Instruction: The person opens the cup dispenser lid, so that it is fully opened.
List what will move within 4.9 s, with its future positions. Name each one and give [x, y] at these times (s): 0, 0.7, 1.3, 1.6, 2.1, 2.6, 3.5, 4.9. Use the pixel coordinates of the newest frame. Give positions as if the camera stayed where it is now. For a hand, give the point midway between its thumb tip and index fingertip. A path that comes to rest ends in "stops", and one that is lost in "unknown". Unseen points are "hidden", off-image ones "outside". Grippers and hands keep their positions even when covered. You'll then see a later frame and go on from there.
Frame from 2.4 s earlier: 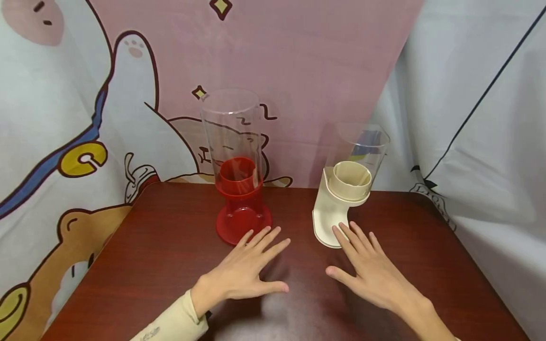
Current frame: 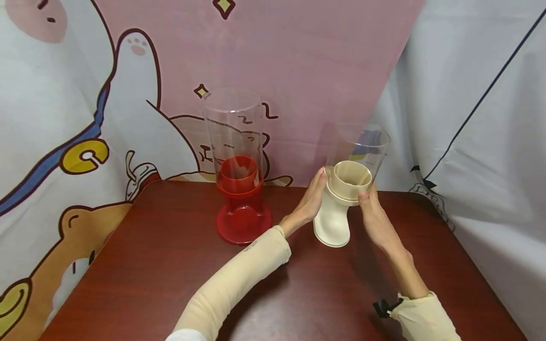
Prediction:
cream cup dispenser base: [340, 203] [347, 209] [349, 209] [349, 210] [348, 209] [350, 209] [342, 234] [327, 269]
clear D-shaped dispenser lid: [358, 159] [362, 166] [364, 167] [366, 169] [363, 169] [368, 169] [358, 192] [340, 227]
left hand: [330, 170] [333, 183] [342, 188] [346, 200] [340, 195] [344, 193] [345, 221] [325, 255]
right hand: [371, 180] [394, 179] [393, 183] [398, 183] [395, 192] [402, 186] [381, 192] [365, 207]

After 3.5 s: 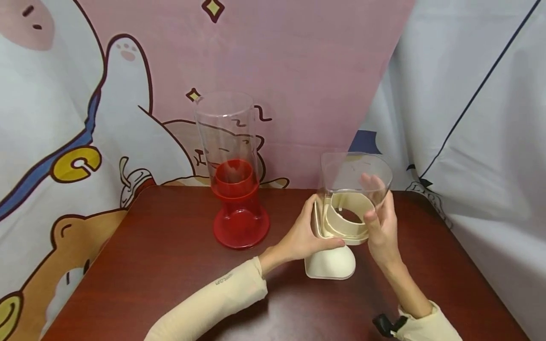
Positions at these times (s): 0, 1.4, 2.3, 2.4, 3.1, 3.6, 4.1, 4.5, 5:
cream cup dispenser base: [338, 236] [322, 273] stops
clear D-shaped dispenser lid: [353, 193] [334, 231] [342, 227] [343, 227] [336, 233] [341, 224] [375, 212] [406, 191] [413, 185]
left hand: [342, 222] [321, 257] [324, 264] [324, 263] [323, 260] stops
right hand: [376, 193] [359, 209] [365, 204] [368, 207] [355, 209] [366, 188] [415, 178] [455, 160] [455, 164]

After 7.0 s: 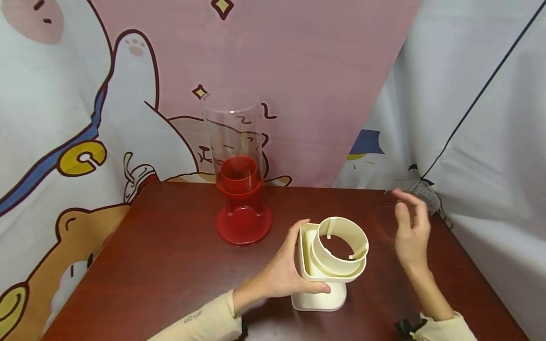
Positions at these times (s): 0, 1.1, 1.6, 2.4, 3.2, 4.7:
cream cup dispenser base: [328, 267] [327, 260] [324, 260] [329, 259] [349, 227] [356, 201]
left hand: [325, 254] [311, 228] [299, 222] [315, 216] [335, 191] [347, 169]
right hand: [407, 198] [364, 236] [377, 216] [367, 221] [383, 195] [387, 175]

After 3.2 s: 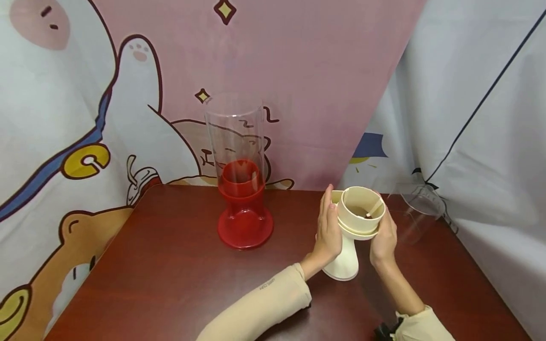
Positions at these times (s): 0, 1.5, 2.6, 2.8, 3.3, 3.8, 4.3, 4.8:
cream cup dispenser base: [352, 231] [358, 205] stops
left hand: [338, 195] [349, 172] [296, 220] [280, 226] [250, 220] [227, 215] [215, 197] [218, 180]
right hand: [386, 198] [390, 179] [392, 220] [380, 225] [358, 222] [329, 212] [297, 196] [277, 184]

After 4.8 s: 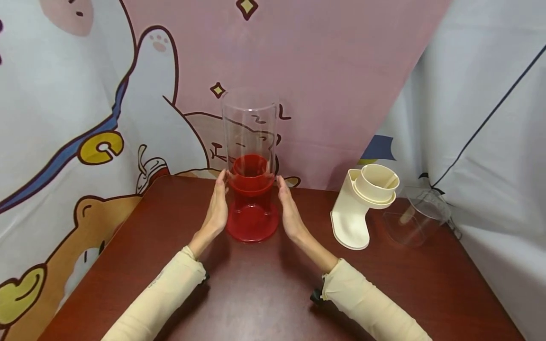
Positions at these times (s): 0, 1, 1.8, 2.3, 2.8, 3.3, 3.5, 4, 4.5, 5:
red cup dispenser base: [252, 199] [253, 205] [257, 206] [256, 205] [260, 221] [272, 253] [275, 265] [283, 279] stops
clear cylindrical dispenser lid: [251, 139] [251, 146] [255, 146] [254, 146] [262, 159] [277, 188] [284, 200] [295, 213] [305, 215] [300, 212]
left hand: [230, 174] [233, 181] [229, 188] [241, 170] [245, 188] [253, 217] [256, 225] [271, 260] [281, 262] [282, 263]
right hand: [288, 181] [284, 195] [291, 183] [285, 168] [289, 183] [304, 214] [309, 225] [321, 230] [338, 179] [333, 180]

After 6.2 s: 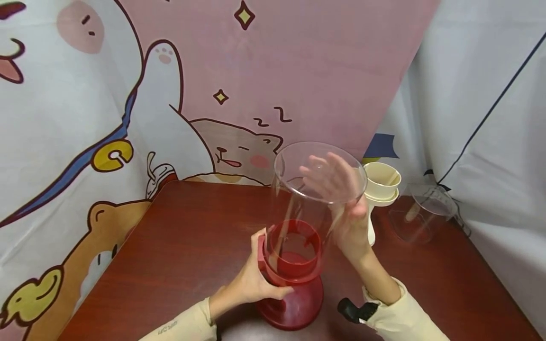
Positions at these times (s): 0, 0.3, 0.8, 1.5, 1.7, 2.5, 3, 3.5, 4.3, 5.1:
clear cylindrical dispenser lid: [311, 209] [297, 210] [308, 203] [305, 200] [319, 193] [324, 159] [314, 180] [309, 188] [307, 193] [307, 192]
left hand: [288, 260] [287, 261] [289, 260] [289, 260] [290, 259] [289, 259] [290, 259] [289, 259] [289, 260] [266, 262]
right hand: [344, 179] [330, 176] [344, 167] [339, 149] [360, 136] [360, 123] [340, 155] [332, 168] [330, 178] [311, 211]

